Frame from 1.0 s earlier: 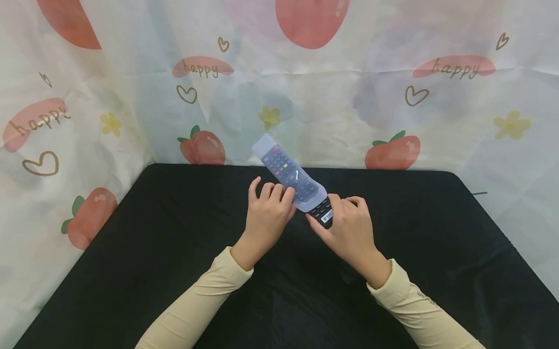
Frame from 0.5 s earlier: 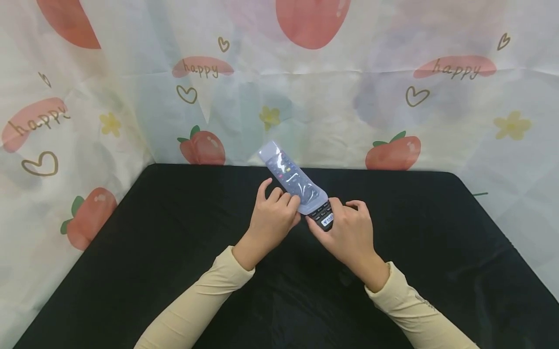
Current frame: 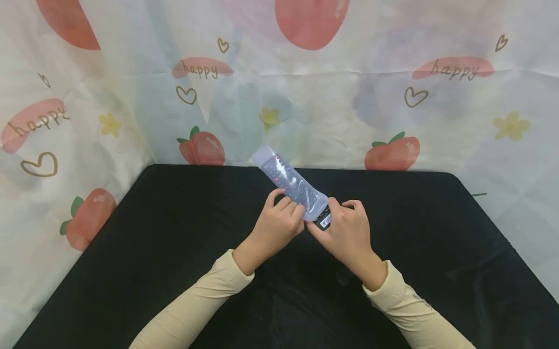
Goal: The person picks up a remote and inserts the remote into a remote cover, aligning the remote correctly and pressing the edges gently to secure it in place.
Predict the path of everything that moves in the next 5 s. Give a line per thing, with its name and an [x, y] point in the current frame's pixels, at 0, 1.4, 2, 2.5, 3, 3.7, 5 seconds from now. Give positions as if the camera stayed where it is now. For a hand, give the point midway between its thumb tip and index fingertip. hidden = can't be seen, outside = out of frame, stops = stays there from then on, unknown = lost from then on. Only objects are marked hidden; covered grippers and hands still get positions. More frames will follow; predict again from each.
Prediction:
black remote control: [300, 193] [294, 197] [287, 201] [296, 189] [295, 193] [299, 195] [299, 198]
translucent silicone remote cover: [291, 183] [282, 186] [280, 194] [290, 181] [288, 186] stops
left hand: [306, 213] [318, 213] [318, 223] [316, 214] [303, 213] [298, 205] [297, 213]
right hand: [328, 215] [325, 216] [315, 225] [323, 213] [322, 218] stops

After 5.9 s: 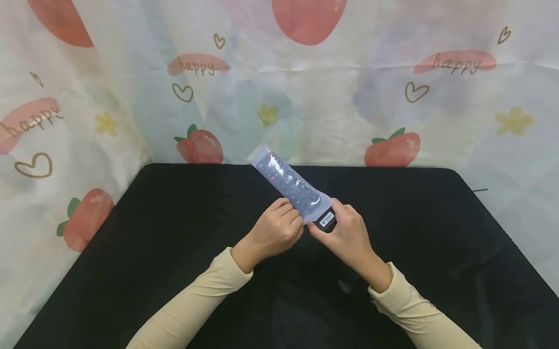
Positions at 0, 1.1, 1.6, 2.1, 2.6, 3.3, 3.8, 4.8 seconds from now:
black remote control: [300, 192] [289, 204] [296, 203] [291, 210] [286, 215] [289, 199] [286, 217] [295, 216]
translucent silicone remote cover: [292, 185] [275, 195] [277, 193] [277, 201] [276, 209] [279, 194] [277, 217] [282, 215]
left hand: [307, 219] [314, 210] [310, 210] [326, 218] [330, 225] [325, 224] [307, 211] [296, 205]
right hand: [326, 215] [324, 213] [337, 217] [332, 227] [328, 234] [330, 221] [328, 212] [334, 215]

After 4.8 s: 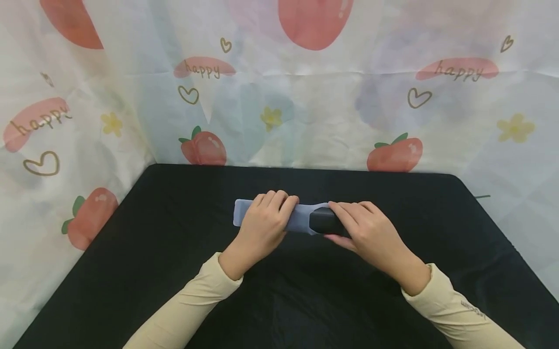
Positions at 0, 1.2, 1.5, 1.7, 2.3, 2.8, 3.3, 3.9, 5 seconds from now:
black remote control: [298, 218] [298, 224] [298, 225] [298, 224] [305, 217] [306, 231] [300, 224] [298, 228] [301, 203]
translucent silicone remote cover: [285, 216] [288, 223] [288, 224] [287, 223] [296, 215] [299, 228] [296, 221] [294, 226] [296, 205]
left hand: [299, 207] [289, 220] [294, 221] [296, 220] [306, 216] [303, 228] [298, 216] [296, 223] [301, 208]
right hand: [337, 217] [333, 225] [330, 225] [331, 224] [345, 218] [346, 226] [351, 218] [353, 226] [348, 200]

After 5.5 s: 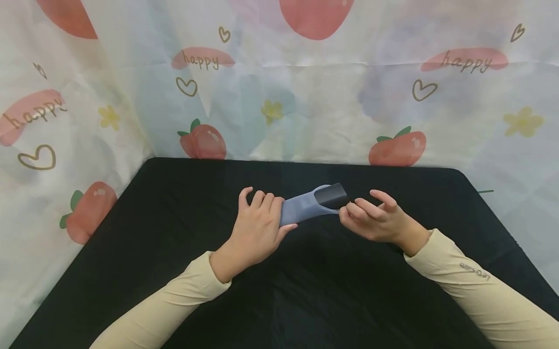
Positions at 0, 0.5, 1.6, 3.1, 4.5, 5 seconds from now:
black remote control: [300, 207] [306, 207] [294, 212] [277, 209] [293, 218] [294, 226]
translucent silicone remote cover: [296, 209] [302, 209] [289, 213] [274, 209] [291, 218] [293, 226]
left hand: [298, 213] [305, 209] [304, 212] [296, 206] [302, 215] [297, 226]
right hand: [356, 208] [357, 214] [335, 222] [346, 219] [353, 240] [350, 237]

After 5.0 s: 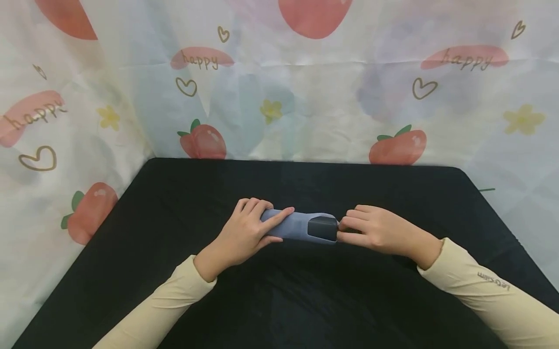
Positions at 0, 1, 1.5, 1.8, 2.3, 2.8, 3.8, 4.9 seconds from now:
black remote control: [293, 226] [293, 228] [292, 220] [285, 219] [289, 218] [290, 221] [294, 231] [294, 248]
translucent silicone remote cover: [293, 226] [293, 228] [292, 220] [285, 219] [289, 218] [290, 221] [294, 231] [294, 248]
left hand: [297, 225] [298, 227] [300, 220] [294, 218] [300, 216] [300, 220] [303, 230] [298, 247]
right hand: [349, 236] [351, 233] [357, 237] [349, 223] [343, 220] [345, 219] [332, 226] [340, 266]

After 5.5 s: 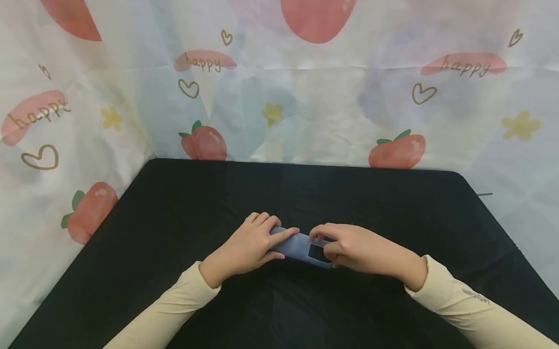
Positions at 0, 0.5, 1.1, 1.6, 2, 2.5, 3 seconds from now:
black remote control: [295, 245] [292, 231] [302, 203] [281, 182] [267, 170] [252, 171] [253, 186]
translucent silicone remote cover: [295, 245] [292, 231] [302, 203] [281, 182] [267, 170] [252, 171] [253, 186]
left hand: [300, 243] [296, 228] [271, 194] [281, 183] [271, 171] [260, 164] [259, 174]
right hand: [340, 261] [326, 235] [335, 216] [304, 199] [286, 184] [267, 181] [270, 189]

